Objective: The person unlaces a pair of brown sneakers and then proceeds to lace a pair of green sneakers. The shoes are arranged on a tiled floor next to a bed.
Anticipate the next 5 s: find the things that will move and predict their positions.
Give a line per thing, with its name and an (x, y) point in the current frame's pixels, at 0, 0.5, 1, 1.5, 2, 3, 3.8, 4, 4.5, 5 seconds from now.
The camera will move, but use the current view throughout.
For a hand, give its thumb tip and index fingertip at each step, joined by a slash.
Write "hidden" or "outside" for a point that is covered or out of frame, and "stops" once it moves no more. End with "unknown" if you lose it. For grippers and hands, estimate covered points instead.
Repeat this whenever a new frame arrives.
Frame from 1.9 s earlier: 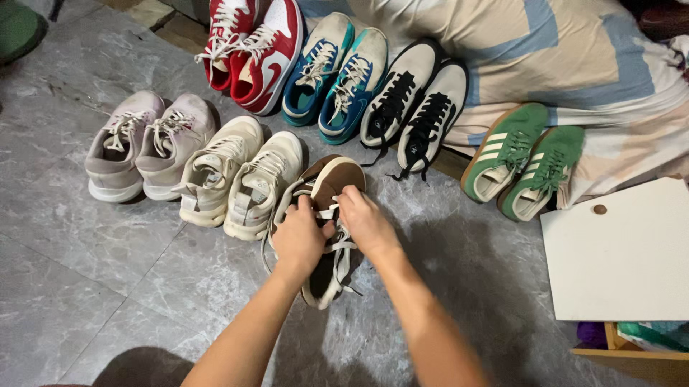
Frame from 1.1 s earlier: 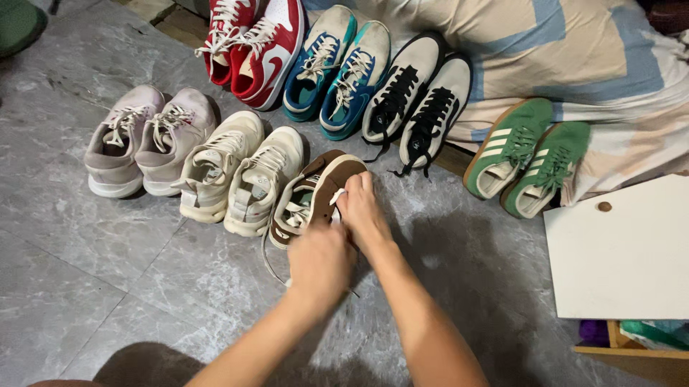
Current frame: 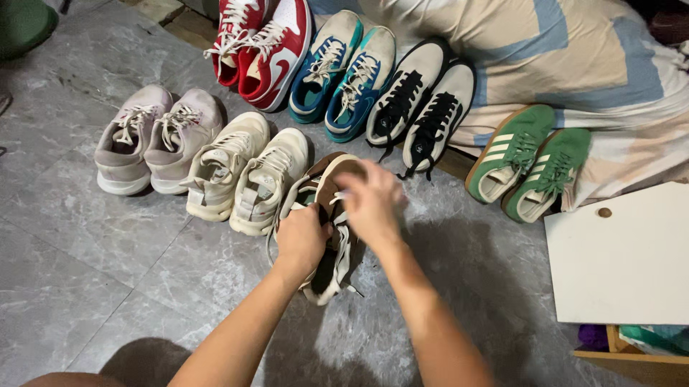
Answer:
brown sneaker: (336, 228) (337, 226) (335, 226) (336, 226) (338, 224) (341, 225) (337, 246) (340, 229) (334, 226) (351, 222)
white shoelace: (341, 220) (350, 198) (348, 208) (352, 205) (342, 211) (350, 196) (292, 214) (325, 216) (338, 207) (287, 223)
left hand: (329, 227)/(316, 218) (329, 226)/(316, 217) (329, 227)/(317, 216) (329, 227)/(314, 217) (331, 230)/(314, 223) (322, 224)/(337, 203) (324, 223)/(329, 213) (324, 222)/(332, 204) (317, 202)/(318, 180) (341, 209)/(340, 208)
right hand: (351, 202)/(345, 189) (401, 150)/(400, 139) (373, 163)/(362, 164) (400, 93)/(396, 90) (359, 202)/(363, 197) (371, 170)/(375, 164) (328, 203)/(324, 172) (349, 212)/(370, 182) (334, 248)/(348, 227) (329, 251)/(342, 236)

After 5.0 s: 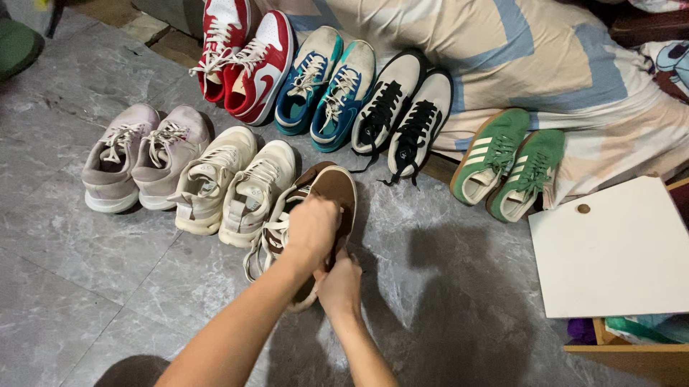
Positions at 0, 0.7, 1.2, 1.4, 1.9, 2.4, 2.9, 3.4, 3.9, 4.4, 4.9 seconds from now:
brown sneaker: (337, 231) (326, 236) (330, 234) (328, 236) (318, 256) (324, 245) (333, 234) (331, 210) (330, 229) (331, 227) (325, 237)
white shoelace: (274, 234) (314, 244) (325, 228) (312, 220) (405, 168) (310, 218) (333, 215) (332, 215) (351, 247) (342, 226) (372, 265)
left hand: (327, 219)/(326, 218) (324, 196)/(312, 210) (324, 213)/(326, 206) (340, 213)/(335, 202) (400, 170)/(396, 159) (337, 156)/(335, 170) (310, 229)/(307, 214) (346, 234)/(336, 234) (351, 310)/(345, 316) (333, 251)/(331, 242) (382, 335)/(391, 315)
right hand: (316, 260)/(329, 245) (323, 267)/(342, 240) (320, 264)/(341, 238) (319, 265)/(338, 243) (324, 264)/(339, 239) (326, 262)/(341, 235) (325, 264)/(344, 237) (306, 257)/(320, 244) (332, 258)/(332, 255) (317, 263)/(331, 250) (332, 267)/(337, 250)

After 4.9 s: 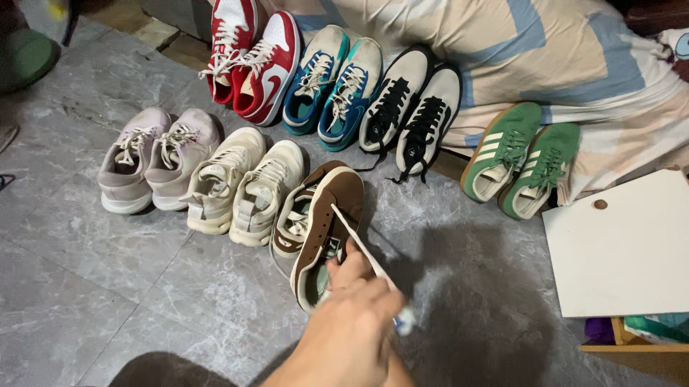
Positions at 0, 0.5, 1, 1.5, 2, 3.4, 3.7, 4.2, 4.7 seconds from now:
brown sneaker: (327, 236) (328, 231) (362, 222) (346, 235) (346, 235) (368, 201) (371, 200) (374, 204) (372, 214)
brown sneaker: (296, 213) (296, 213) (296, 213) (296, 213) (296, 213) (319, 204) (319, 204) (320, 202) (325, 206)
white shoelace: (374, 263) (370, 300) (311, 225) (371, 177) (366, 217) (366, 229) stops
left hand: (384, 335)/(393, 315) (363, 286)/(380, 274) (293, 200)/(307, 205) (367, 146)/(367, 141) (339, 205)/(340, 200) (311, 250)/(315, 235) (310, 251)/(315, 235) (313, 248)/(316, 226) (309, 255)/(293, 221)
right hand: (338, 267)/(343, 250) (355, 248)/(361, 233) (385, 219)/(386, 215) (412, 183)/(363, 184) (371, 206)/(369, 202) (350, 250)/(361, 239) (342, 240)/(359, 234) (335, 228)/(351, 217) (332, 231)/(360, 203)

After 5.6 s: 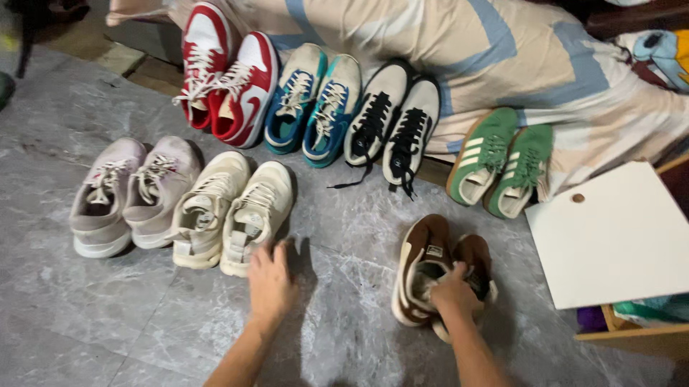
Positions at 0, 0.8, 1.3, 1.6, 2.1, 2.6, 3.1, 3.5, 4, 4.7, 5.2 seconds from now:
brown sneaker: (469, 279) (443, 279) stops
green sneaker with white stripes: (481, 156) (453, 131) (441, 112) (440, 127) (381, 132) (313, 226) (307, 235) (300, 241) stops
green sneaker with white stripes: (520, 171) (496, 143) (490, 120) (486, 139) (448, 140) (353, 232) (348, 247) (343, 252) (334, 269) stops
green shoelace: (526, 169) (526, 169) (526, 169) (526, 169) (526, 169) (526, 169) (526, 169) (343, 242) (339, 250) stops
left hand: (288, 275)/(282, 240) (197, 283)/(174, 249) (143, 317)/(116, 296) (154, 313)/(129, 290) (227, 277)/(191, 241) (293, 253)/(287, 234) (340, 262)/(334, 238) (327, 274)/(333, 245) (329, 267)/(330, 259) stops
right hand: (442, 282)/(459, 264) (444, 183)/(464, 183) (428, 166)/(466, 156) (443, 178)/(458, 179) (417, 184)/(426, 185) (328, 256)/(337, 262) (350, 251)/(357, 236) (353, 259)/(353, 246) (349, 269)/(356, 249) (342, 255)/(338, 255) (369, 235)/(363, 235)

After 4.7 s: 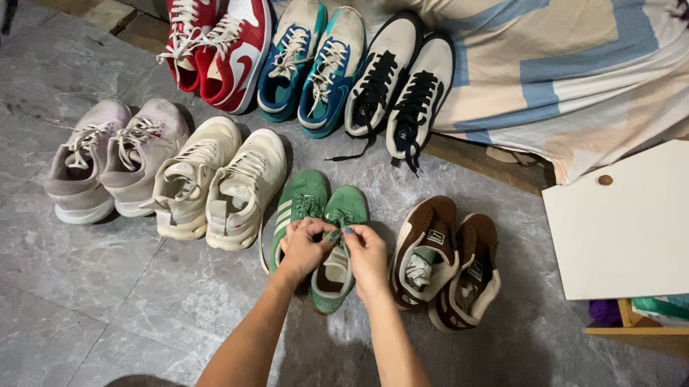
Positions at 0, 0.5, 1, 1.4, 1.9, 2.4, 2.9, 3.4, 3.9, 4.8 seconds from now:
left hand: (335, 242)/(334, 233) (335, 242)/(333, 233) (328, 233)/(326, 227) (319, 224)/(321, 224) (320, 231)/(316, 226) (299, 169)/(281, 136) (323, 241)/(325, 233) (337, 247)/(341, 245) (332, 246)/(336, 239) (341, 244)/(345, 238)
right hand: (346, 232)/(343, 232) (377, 212)/(370, 211) (354, 239)/(350, 229) (361, 229)/(360, 226) (366, 246)/(363, 223) (344, 249)/(348, 226) (347, 245)/(346, 233) (354, 243)/(352, 236) (351, 248)/(360, 243) (359, 239)/(361, 238)

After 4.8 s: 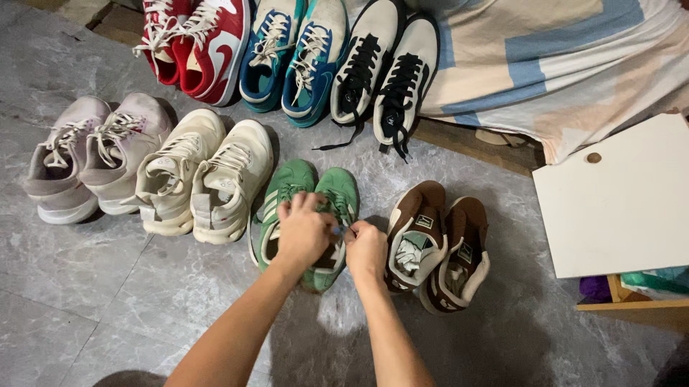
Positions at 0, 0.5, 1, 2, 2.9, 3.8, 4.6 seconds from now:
left hand: (329, 234)/(333, 228) (255, 177)/(253, 175) (311, 229)/(306, 221) (316, 227)/(312, 226) (315, 227)/(310, 226) (309, 223)/(293, 200) (313, 227)/(295, 212)
right hand: (348, 229)/(350, 228) (348, 229)/(352, 228) (338, 242)/(328, 222) (354, 227)/(348, 215) (369, 239)/(361, 231) (356, 228)/(370, 211) (332, 229)/(332, 210)

